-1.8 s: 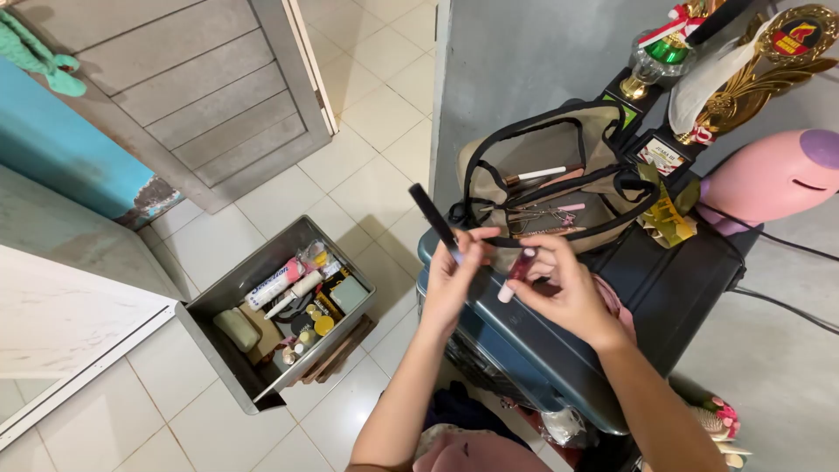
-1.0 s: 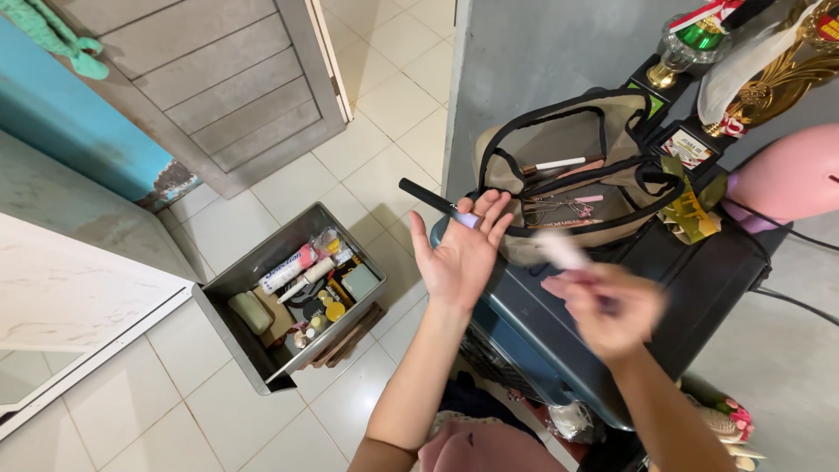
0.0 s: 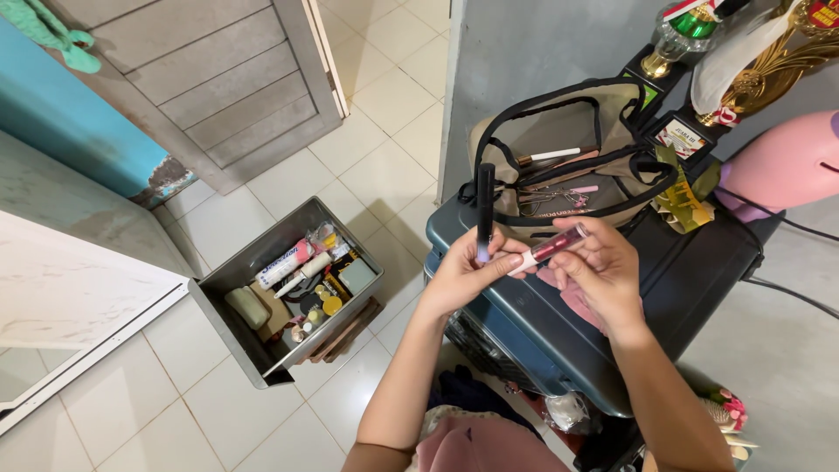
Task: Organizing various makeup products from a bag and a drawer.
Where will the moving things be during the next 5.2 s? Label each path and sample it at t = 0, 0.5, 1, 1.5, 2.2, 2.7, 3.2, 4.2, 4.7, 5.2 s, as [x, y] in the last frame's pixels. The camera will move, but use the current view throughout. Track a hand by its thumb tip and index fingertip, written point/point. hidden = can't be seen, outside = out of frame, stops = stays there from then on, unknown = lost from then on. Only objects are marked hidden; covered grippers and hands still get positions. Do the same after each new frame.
dark red lip tint with white cap: [547, 250] [565, 254] [538, 235] [541, 255] [536, 238] [549, 251] [549, 251] [528, 238] [533, 243] [538, 245]
black mascara tube with lilac end: [485, 212] [431, 200] [446, 188] [452, 189] [453, 190] [501, 209] [495, 208] [424, 210] [424, 216] [417, 227]
left hand: [519, 260]/[491, 254] [457, 231]/[465, 224] [408, 205]/[474, 198] [415, 202]/[472, 198] [422, 202]/[474, 205] [534, 257]/[508, 249] [529, 253]/[509, 249] [498, 234]/[459, 237] [502, 242]/[461, 244] [502, 247]/[461, 251]
right hand: [555, 252]/[558, 224] [590, 255]/[593, 236] [558, 239]/[560, 223] [560, 247]/[562, 236] [564, 230]/[566, 221] [589, 225]/[578, 224] [573, 243]/[581, 221] [543, 270]/[569, 235] [557, 267]/[574, 243] [574, 256]/[581, 268]

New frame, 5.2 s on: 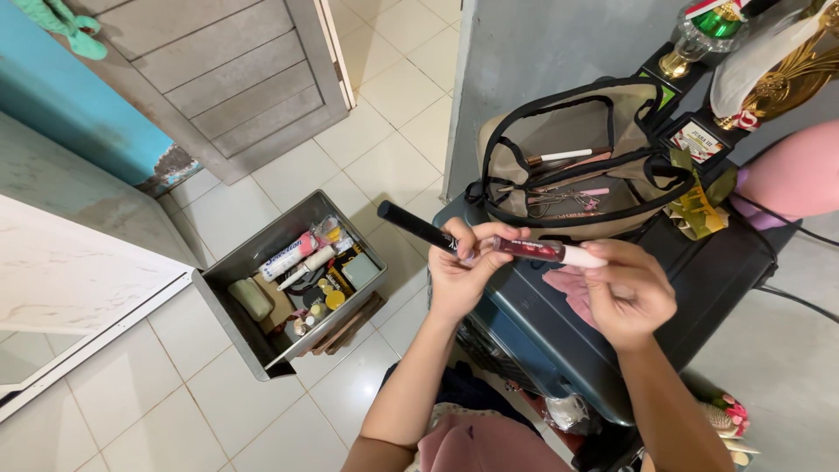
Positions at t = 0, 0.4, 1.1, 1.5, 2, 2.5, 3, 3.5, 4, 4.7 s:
dark red lip tint with white cap: [545, 250] [544, 244] [539, 247] [541, 250] [540, 249] [533, 253] [532, 247] [498, 217] [463, 219] [466, 218]
black mascara tube with lilac end: [422, 229] [409, 230] [413, 228] [419, 230] [420, 226] [422, 231] [437, 235] [407, 197] [414, 190] [414, 192]
left hand: [509, 252]/[467, 254] [495, 246]/[456, 250] [502, 251]/[461, 252] [503, 253]/[464, 252] [506, 255]/[464, 250] [512, 261]/[462, 258] [528, 253]/[479, 261] [459, 206]/[440, 218] [443, 212]/[436, 219] [446, 213]/[437, 222]
right hand: [582, 262]/[590, 274] [583, 256]/[593, 265] [573, 261]/[585, 255] [575, 266]/[587, 254] [573, 264]/[582, 267] [574, 258]/[567, 243] [565, 235]/[544, 244] [563, 249]/[576, 244] [598, 251]/[619, 248] [596, 253]/[616, 249]

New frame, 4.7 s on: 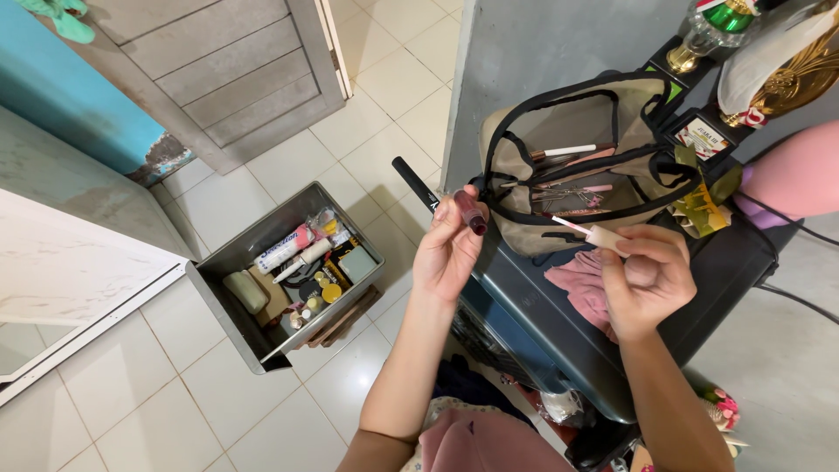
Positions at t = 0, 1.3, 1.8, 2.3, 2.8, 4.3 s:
dark red lip tint with white cap: [471, 214] [489, 213] [503, 219] [540, 235] [548, 229] [552, 274]
black mascara tube with lilac end: [418, 186] [405, 195] [407, 198] [442, 222] [447, 232] [481, 227]
left hand: [450, 209]/[441, 217] [455, 213]/[439, 223] [466, 218]/[442, 228] [505, 230]/[471, 247] [511, 233]/[477, 252] [527, 238]/[502, 254]
right hand: [603, 252]/[624, 249] [609, 255]/[625, 249] [606, 251]/[620, 245] [570, 254]/[580, 241] [578, 241]/[589, 220] [586, 221]/[564, 244]

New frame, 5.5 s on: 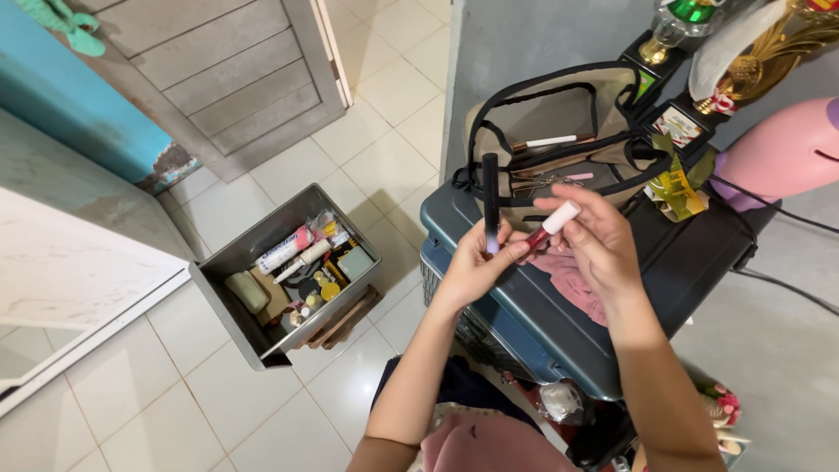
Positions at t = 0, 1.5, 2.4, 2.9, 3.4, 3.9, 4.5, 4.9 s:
dark red lip tint with white cap: [545, 229] [311, 251] [321, 249] [316, 253] [315, 255] [314, 255] [293, 256] [293, 256]
black mascara tube with lilac end: [490, 202] [213, 307] [269, 301] [277, 297] [276, 298] [276, 296] [288, 277] [303, 241]
left hand: [531, 246]/[504, 242] [220, 319]/[222, 308] [272, 310]/[272, 303] [279, 309]/[278, 303] [278, 309]/[278, 302] [275, 309]/[279, 301] [282, 289]/[279, 279] [265, 298]/[263, 291]
right hand: [567, 221]/[558, 186] [322, 247]/[326, 240] [322, 252]/[318, 244] [320, 255]/[316, 250] [321, 257]/[318, 253] [320, 256]/[318, 251] [304, 267]/[292, 257] [316, 234]/[312, 228]

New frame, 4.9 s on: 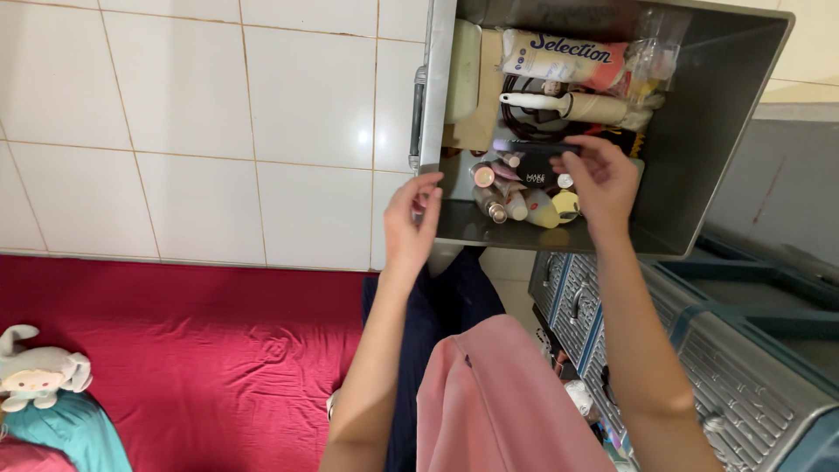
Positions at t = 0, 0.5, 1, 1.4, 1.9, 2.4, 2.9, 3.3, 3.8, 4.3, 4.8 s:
black mascara tube with lilac end: [537, 147] [515, 159] [509, 165] [508, 164] [502, 157] hidden hidden hidden hidden hidden hidden
left hand: [437, 190]/[442, 178] [448, 193]/[451, 181] [450, 193]/[454, 179] [450, 192]/[453, 180] [454, 194]/[457, 181] [469, 196]/[475, 184] [585, 245]/[601, 228] outside unknown
right hand: [568, 156]/[571, 142] [516, 169]/[521, 155] [513, 178]/[514, 163] [507, 175]/[513, 160] [548, 172]/[536, 161] [565, 204]/[561, 196] [715, 294]/[715, 270] outside unknown

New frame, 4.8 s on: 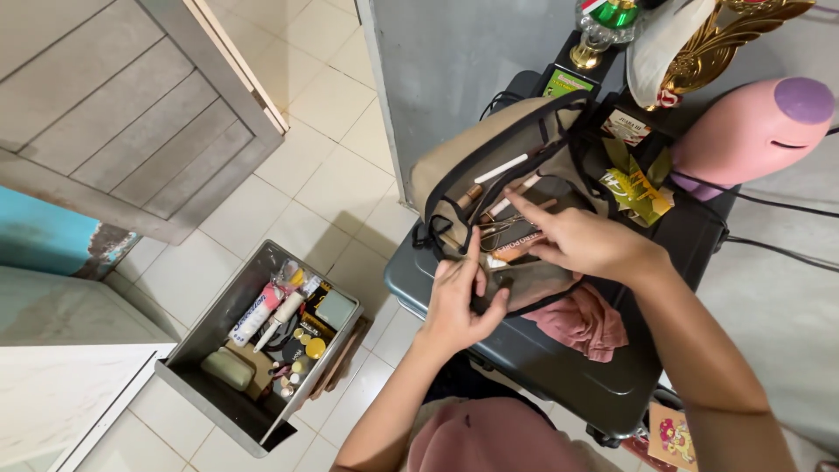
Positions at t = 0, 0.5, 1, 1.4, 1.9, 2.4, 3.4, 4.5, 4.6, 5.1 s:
beige makeup bag with black trim: [509, 203] [507, 197] [504, 198] [505, 195] [509, 198] [511, 196] [511, 189] stops
slim pale pink makeup pen: [514, 195] [522, 204] [527, 211] [545, 197] [546, 206] [537, 206] hidden [558, 191] [559, 194] [570, 190]
small white dropper bottle: [497, 262] [497, 262] [497, 262] [497, 262] [497, 262] [499, 254] [504, 238] [480, 236] [476, 238] [461, 250]
left hand: [509, 293]/[476, 229] [507, 288]/[481, 226] [509, 283]/[475, 223] [506, 282]/[472, 224] [507, 281]/[489, 233] [507, 294]/[510, 268] [497, 275]/[488, 239] [483, 252]/[491, 222] [477, 254]/[491, 228] [501, 244]/[482, 251]
right hand: [539, 252]/[513, 200] [534, 223]/[524, 207] [549, 225]/[543, 214] [544, 215]/[538, 174] [558, 194]/[560, 150] [534, 210]/[530, 203] [512, 247]/[522, 233] [522, 234]/[511, 229] [519, 233]/[512, 232] [585, 185]/[649, 136]

